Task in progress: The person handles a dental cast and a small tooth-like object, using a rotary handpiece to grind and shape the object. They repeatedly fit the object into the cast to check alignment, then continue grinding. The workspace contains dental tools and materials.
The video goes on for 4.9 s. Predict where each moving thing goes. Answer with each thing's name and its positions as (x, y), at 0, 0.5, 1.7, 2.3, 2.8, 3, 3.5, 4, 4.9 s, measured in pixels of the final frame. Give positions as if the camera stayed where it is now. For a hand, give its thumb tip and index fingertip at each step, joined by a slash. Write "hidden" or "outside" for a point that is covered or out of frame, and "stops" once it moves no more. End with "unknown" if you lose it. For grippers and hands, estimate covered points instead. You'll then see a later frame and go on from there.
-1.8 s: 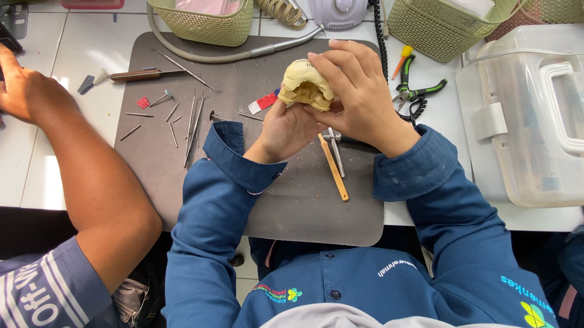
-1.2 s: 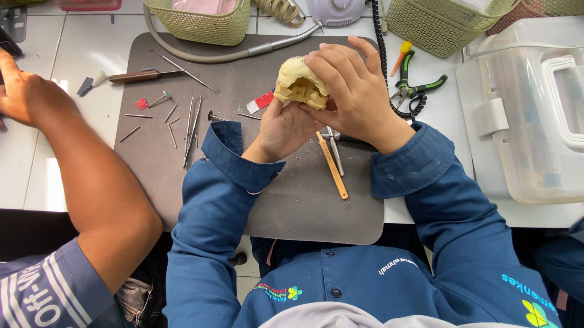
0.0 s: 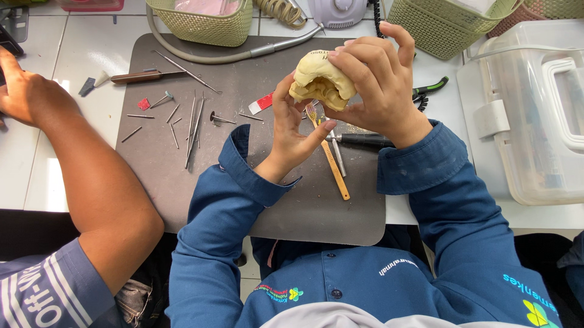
yellow upper dental cast: (324, 68) (314, 65) (311, 78) (313, 74) (318, 79) (318, 79) (318, 82) (326, 76) (343, 88)
yellow lower dental cast: (319, 92) (311, 86) (310, 106) (309, 100) (312, 104) (312, 104) (313, 105) (322, 103) (327, 103)
small tooth-like crown: hidden hidden (308, 105) (304, 97) (312, 102) (313, 103) (315, 104) (325, 101) hidden
right hand: (328, 96)/(334, 60) (313, 107)/(323, 52) (305, 121)/(308, 79) (320, 119)/(309, 83) (314, 117)/(314, 87) (315, 116)/(315, 87) (314, 118)/(318, 85) (328, 120)/(331, 80) (346, 126)/(341, 76)

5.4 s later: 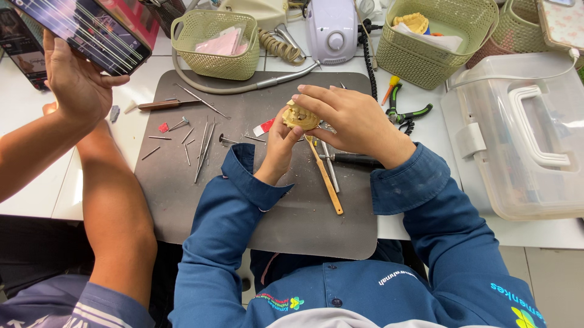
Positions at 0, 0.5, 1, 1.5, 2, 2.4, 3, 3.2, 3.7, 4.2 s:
yellow upper dental cast: (301, 106) (303, 111) (312, 114) (313, 114) (321, 116) (318, 110) (323, 113) (325, 113) (332, 112) (340, 118)
yellow lower dental cast: (299, 118) (298, 123) (305, 125) (306, 126) (317, 127) (316, 121) (320, 124) (322, 124) (329, 123) (336, 128)
left hand: (299, 127)/(297, 102) (297, 128)/(298, 105) (301, 128)/(305, 111) (303, 131)/(311, 117) (316, 134)/(319, 117) (317, 131)/(317, 111) (319, 134)/(320, 115) (322, 134)/(322, 114) (330, 135)/(328, 111) (336, 139)/(333, 114)
right hand: (307, 132)/(295, 97) (306, 138)/(296, 105) (317, 140)/(304, 102) (321, 144)/(309, 105) (317, 139)/(319, 105) (316, 132)/(315, 100) (321, 136)/(321, 103) (322, 135)/(323, 102) (331, 136)/(332, 105) (339, 142)/(340, 110)

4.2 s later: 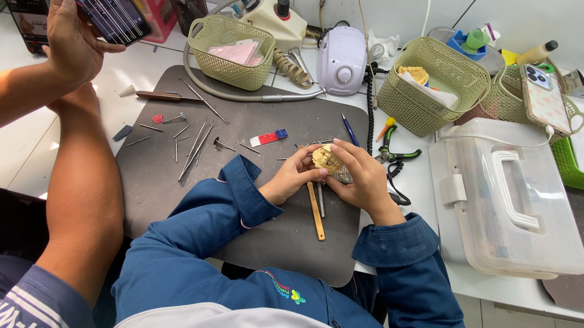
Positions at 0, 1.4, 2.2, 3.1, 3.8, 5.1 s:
left hand: (323, 172)/(325, 147) (326, 172)/(327, 148) (325, 172)/(326, 147) (328, 171)/(328, 146) (330, 164)/(330, 136) (322, 173)/(319, 136)
right hand: (326, 175)/(333, 146) (328, 177)/(337, 148) (327, 178)/(337, 147) (330, 175)/(338, 146) (327, 163)/(341, 137) (331, 167)/(335, 147)

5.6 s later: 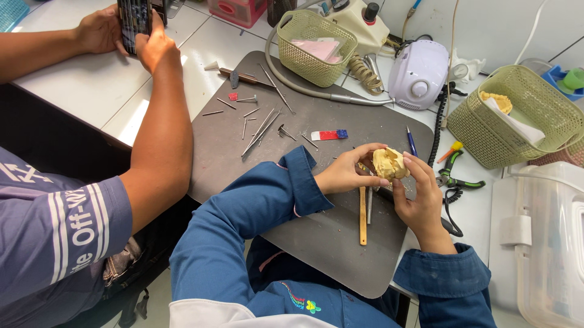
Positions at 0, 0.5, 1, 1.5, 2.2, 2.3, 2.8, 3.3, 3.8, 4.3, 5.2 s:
yellow upper dental cast: (394, 161) (397, 167) (427, 168) (401, 175) (394, 185) stops
yellow lower dental cast: (386, 166) (387, 171) (388, 179) (364, 148) (369, 164) (368, 163) (352, 140) (338, 143) (340, 146) (339, 145) (314, 150)
black rotary handpiece: hidden hidden (398, 216) (398, 216) (398, 216) (398, 216) (398, 217) (407, 210) (433, 196) (452, 213) (437, 236)
left hand: (383, 184)/(387, 146) (381, 188)/(387, 152) (380, 201)/(393, 155) (370, 171)/(359, 125) (375, 187)/(360, 150) (374, 186)/(357, 149) (361, 161)/(342, 124) (344, 161)/(323, 126) (350, 158)/(339, 145) (343, 151)/(337, 147) (319, 160)/(318, 160)
right hand: (395, 177)/(407, 158) (401, 180)/(410, 160) (436, 177)/(443, 163) (417, 175)/(415, 165) (399, 197)/(405, 191) (397, 198)/(404, 194) (386, 219)/(397, 211) (391, 208)/(404, 201) (426, 201)/(440, 191) (474, 204)/(481, 188) (430, 224)/(479, 214)

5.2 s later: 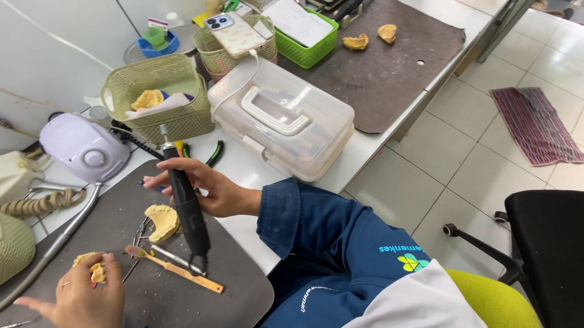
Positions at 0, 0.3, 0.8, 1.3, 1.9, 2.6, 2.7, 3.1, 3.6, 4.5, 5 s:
yellow lower dental cast: (89, 269) (88, 268) (87, 267) (85, 240) stops
black rotary handpiece: (186, 202) (206, 182) (213, 166) (212, 166) (216, 178) (210, 198) (209, 198) (210, 195) (212, 198) (217, 189) (215, 190)
small tooth-like crown: hidden hidden hidden hidden (130, 235) (128, 232) (127, 233) (134, 234) (141, 230) (157, 238) (173, 236)
left hand: (103, 267)/(103, 269) (105, 264)/(104, 267) (125, 253)/(117, 262) (124, 236)/(114, 230) (141, 238)/(125, 234) (138, 233)/(119, 230) (138, 234)/(119, 229) (147, 235)/(127, 232) (147, 235)/(132, 229) (166, 247)/(149, 245) (179, 239)/(164, 241)
right hand: (177, 202)/(164, 166) (181, 186)/(172, 159) (186, 162)/(181, 140) (180, 165)/(167, 145) (176, 181)/(171, 168) (177, 208)/(163, 193) (175, 210)/(162, 195) (175, 205)/(162, 191) (176, 211)/(167, 194) (207, 192)/(188, 192) (209, 196)/(191, 201)

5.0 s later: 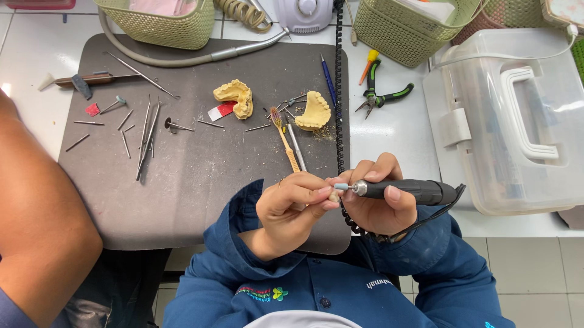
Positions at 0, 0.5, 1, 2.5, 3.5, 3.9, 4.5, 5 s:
black rotary handpiece: (403, 191) (400, 193) (398, 192) (400, 187) (405, 216) (403, 236) (401, 239) (401, 240)
small tooth-like crown: (334, 196) (331, 186) (330, 186) (332, 175) (327, 174) stops
left hand: (334, 202)/(325, 195) (331, 195)/(322, 186) (332, 193)/(321, 186) (332, 185)/(322, 181) (331, 178)/(317, 171) (336, 178)/(325, 176) stops
right hand: (391, 190)/(375, 181) (383, 190)/(370, 177) (381, 188)/(367, 177) (380, 181)/(367, 170) (375, 197)/(376, 176) (371, 209)/(374, 190) (367, 211)/(370, 193) (364, 210)/(368, 194)

